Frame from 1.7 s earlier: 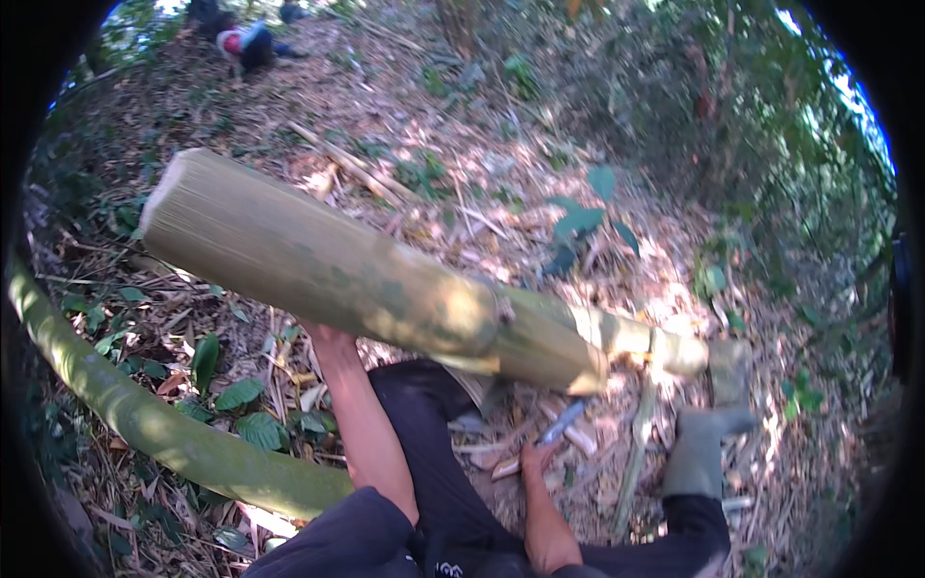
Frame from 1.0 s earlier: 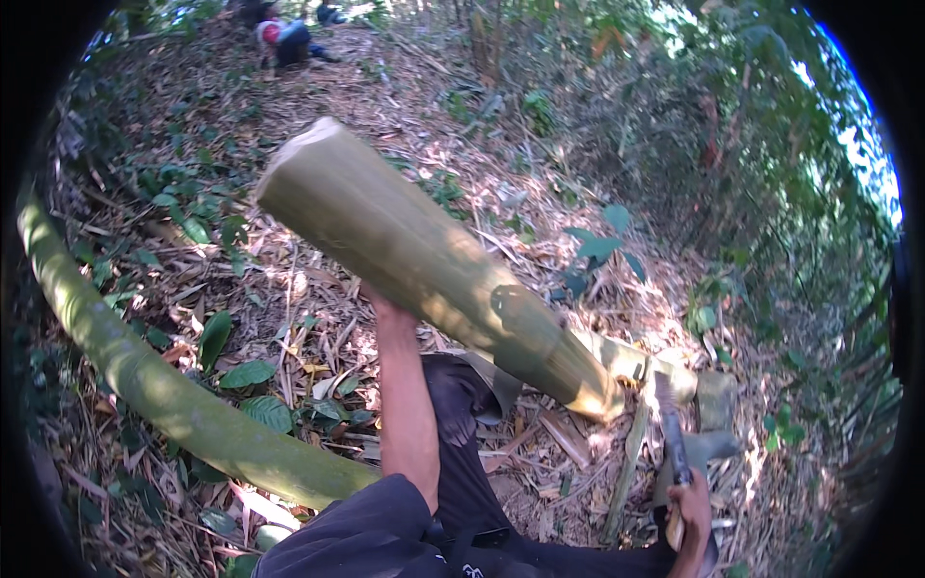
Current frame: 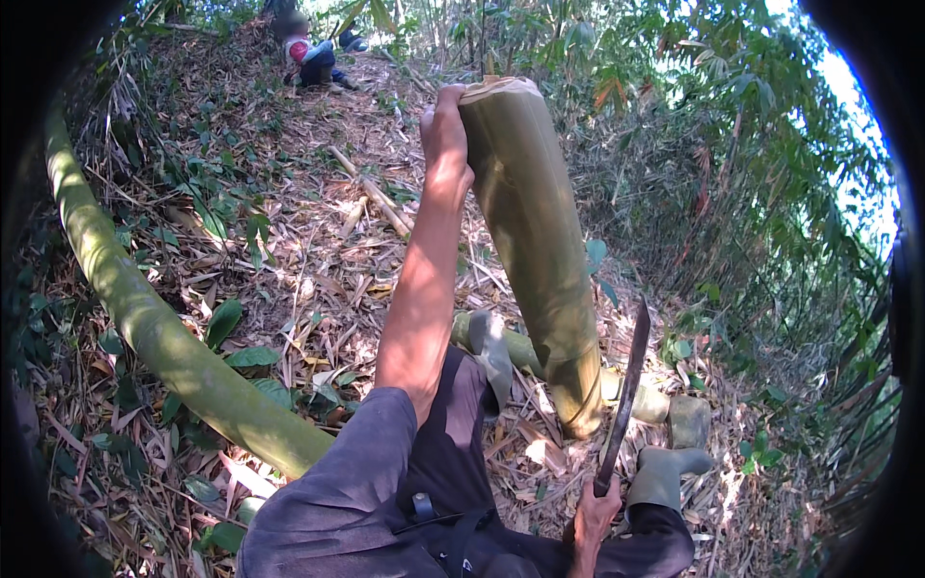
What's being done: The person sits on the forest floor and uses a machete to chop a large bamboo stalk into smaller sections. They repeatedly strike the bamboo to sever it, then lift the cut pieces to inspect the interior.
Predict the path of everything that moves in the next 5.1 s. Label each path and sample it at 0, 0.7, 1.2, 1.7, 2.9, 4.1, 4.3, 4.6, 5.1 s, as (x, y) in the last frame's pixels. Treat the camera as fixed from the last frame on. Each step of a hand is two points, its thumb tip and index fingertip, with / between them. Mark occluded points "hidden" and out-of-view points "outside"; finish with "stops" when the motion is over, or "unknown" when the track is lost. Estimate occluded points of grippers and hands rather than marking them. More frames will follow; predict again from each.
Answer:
thick hollow bamboo section: (535, 253) (654, 305) (523, 280) (488, 287) (564, 299) (572, 304) (576, 306) (572, 306) (563, 305)
machete with wooden handle: (622, 416) (676, 432) (644, 401) (628, 388) (636, 386) (666, 348) (704, 364) (692, 348) (656, 340)
left hand: (455, 85)/(472, 93) (655, 107)/(626, 76) (428, 104)/(449, 115) (364, 167)/(397, 170) (473, 152)/(482, 141) (502, 177)/(501, 165) (509, 180)/(506, 168) (503, 182)/(496, 167) (482, 180)/(488, 177)
right hand: (592, 480)/(599, 478) (613, 487)/(624, 482) (603, 477)/(609, 474) (589, 464)/(594, 461) (615, 454)/(615, 454) (639, 418)/(634, 419) (637, 417)/(633, 415) (653, 414)/(647, 417) (638, 417)/(638, 420)

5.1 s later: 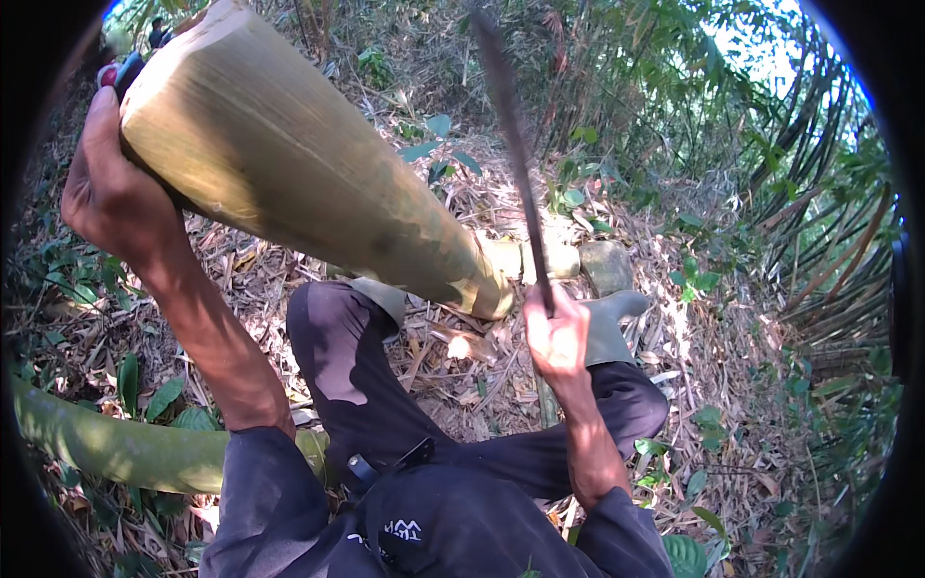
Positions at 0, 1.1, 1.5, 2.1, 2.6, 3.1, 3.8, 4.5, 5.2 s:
thick hollow bamboo section: (315, 181) (364, 264) (292, 266) hidden hidden (319, 131) (331, 140) (368, 141) (341, 148)
machete with wooden handle: (523, 188) (543, 316) (540, 320) (539, 323) (545, 341) (548, 341) (554, 344) (557, 337) (561, 343)
left hand: (100, 98)/(129, 84) (101, 273)/(97, 253) (40, 318)/(48, 264) unknown
right hand: (533, 297)/(535, 300) (550, 339)/(554, 350) (531, 346)/(534, 354) (532, 374)/(542, 380) (531, 389)/(536, 394) (527, 401)/(532, 395) (530, 403)/(555, 387) (539, 389)/(563, 372) (533, 397)/(537, 392)

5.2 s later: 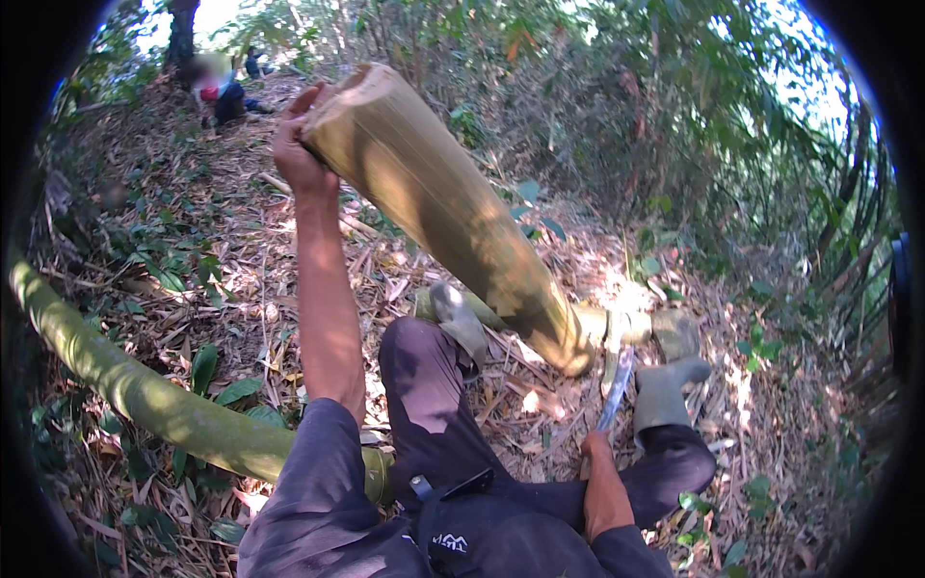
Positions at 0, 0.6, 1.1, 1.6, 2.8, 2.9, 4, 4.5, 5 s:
thick hollow bamboo section: (451, 220) (562, 256) (754, 311) (730, 264) (519, 252) (521, 252) (463, 275) (413, 287) (432, 289)
left hand: (304, 119)/(311, 88) (440, 108)/(443, 70) (837, 156)/(816, 129) (806, 242)/(800, 177) (512, 253)/(517, 225) (509, 253)/(513, 227) (431, 275)/(431, 275) (329, 288)/(314, 286) (291, 302)/(283, 315)
right hand: (581, 445)/(586, 441) (599, 441)/(604, 437) (706, 338)/(712, 318) (698, 315)/(700, 296) (541, 260)/(526, 252) (536, 259)/(520, 251) (535, 257)/(544, 257) (519, 254)/(520, 258) (525, 261)/(525, 262)

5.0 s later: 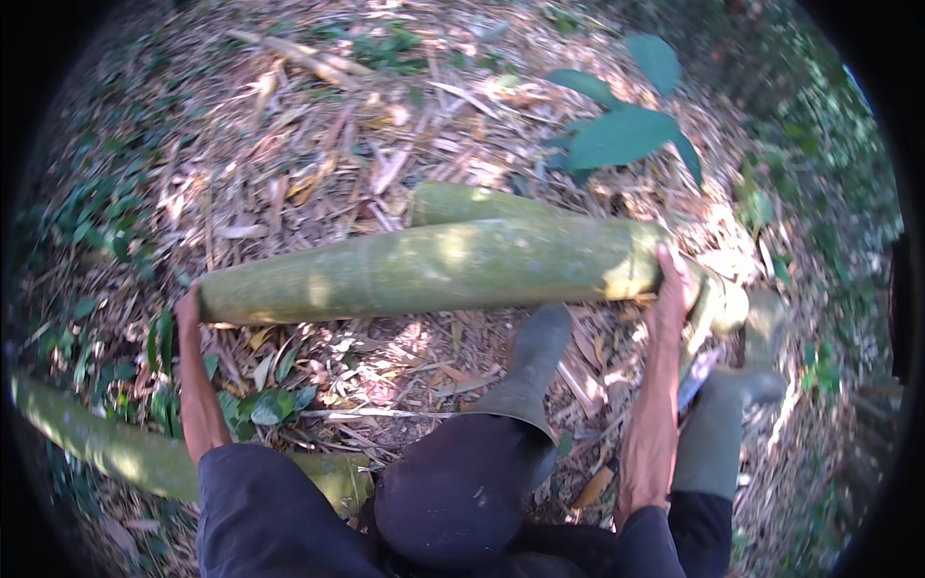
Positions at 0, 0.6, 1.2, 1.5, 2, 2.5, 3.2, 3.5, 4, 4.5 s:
thick hollow bamboo section: (426, 269) (496, 257) (538, 283) (559, 291) (536, 310) (524, 277) (578, 262) (591, 265) (585, 271) (726, 298)
machete with wooden handle: (691, 387) (691, 387) (680, 435) (677, 435) (670, 443) (736, 274) (687, 218) (698, 236) (627, 398) (602, 422)
green bamboo log with slanted end: (535, 210) (535, 210) (535, 210) (535, 210) (535, 210) (535, 210) (535, 210) (535, 210) (535, 210) (682, 279)
left hand: (194, 283)/(195, 296) (572, 211)/(542, 198) (634, 228)/(584, 234) (646, 248)/(599, 234) (629, 246)/(586, 237) (609, 221)/(562, 225) (696, 237)/(689, 229) (714, 265)/(700, 260) (720, 259)/(705, 252) (792, 259)/(772, 245)
right hand: (660, 247)/(656, 240) (667, 246)/(677, 235) (672, 475)/(689, 474) (667, 478)/(687, 476) (651, 499)/(666, 495) (728, 327)/(730, 326) (702, 269)/(695, 270) (712, 293)/(707, 291) (651, 451)/(656, 461) (757, 339)/(759, 342)

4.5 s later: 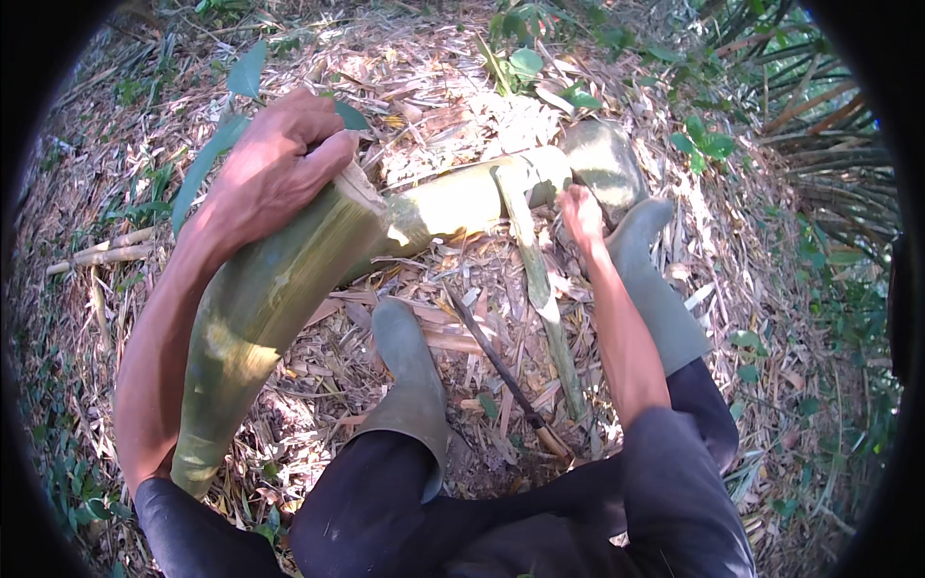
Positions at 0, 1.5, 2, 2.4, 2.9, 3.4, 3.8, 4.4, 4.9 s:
thick hollow bamboo section: (260, 311) (313, 293) (363, 263) (320, 319) (224, 458) (307, 577) outside (388, 350) (319, 346)
green bamboo log with slanted end: (434, 207) (456, 236) (452, 228) (458, 231) (518, 235) (509, 257) (517, 281) (503, 239) (519, 241)
thin greenish wooden stick: (541, 289) (541, 289) (541, 289) (541, 289) (541, 289) (541, 289) (541, 289) (541, 289) (572, 289)
left hand: (347, 139)/(325, 153) (411, 158)/(379, 168) (446, 171)/(427, 179) (425, 183)/(393, 198) (300, 286)/(258, 288) (438, 417)/(333, 412) outside/(286, 531) (490, 213)/(454, 225) (479, 212)/(453, 215)
right hand: (563, 191)/(572, 191) (378, 223)/(379, 216) (361, 209)/(367, 205) (369, 223)/(379, 221) (351, 257)/(367, 256) (417, 265)/(441, 265) (450, 289)/(476, 299) (491, 201)/(500, 196) (488, 201)/(488, 186)

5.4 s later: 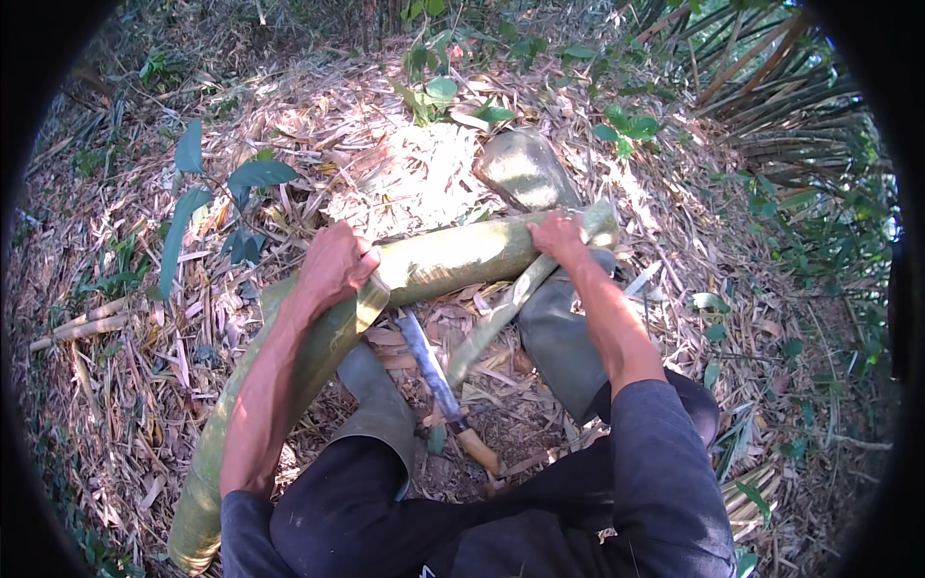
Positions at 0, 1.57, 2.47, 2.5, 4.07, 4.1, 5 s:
thick hollow bamboo section: (275, 383) (237, 402) (230, 418) (231, 415) (176, 484) (175, 487) (219, 388)
machete with wooden handle: (438, 383) (438, 383) (438, 383) (438, 383) (438, 383) (438, 383) (417, 387)
green bamboo log with slanted end: (448, 260) (419, 269) stops
thin greenish wooden stick: (523, 289) (485, 297) (546, 262) (553, 257) hidden hidden (625, 322)
left hand: (372, 260)/(354, 268) (336, 266)/(324, 267) (288, 341)/(249, 313) (285, 336)/(249, 311) (151, 466)/(156, 470) (148, 467)/(152, 470) (203, 338)/(203, 352)
right hand: (528, 224)/(546, 221) (474, 268)/(496, 240) (595, 247)/(589, 234) (604, 245)/(600, 231) (237, 327)/(249, 332) (239, 327)/(251, 333) (423, 447)/(438, 411)

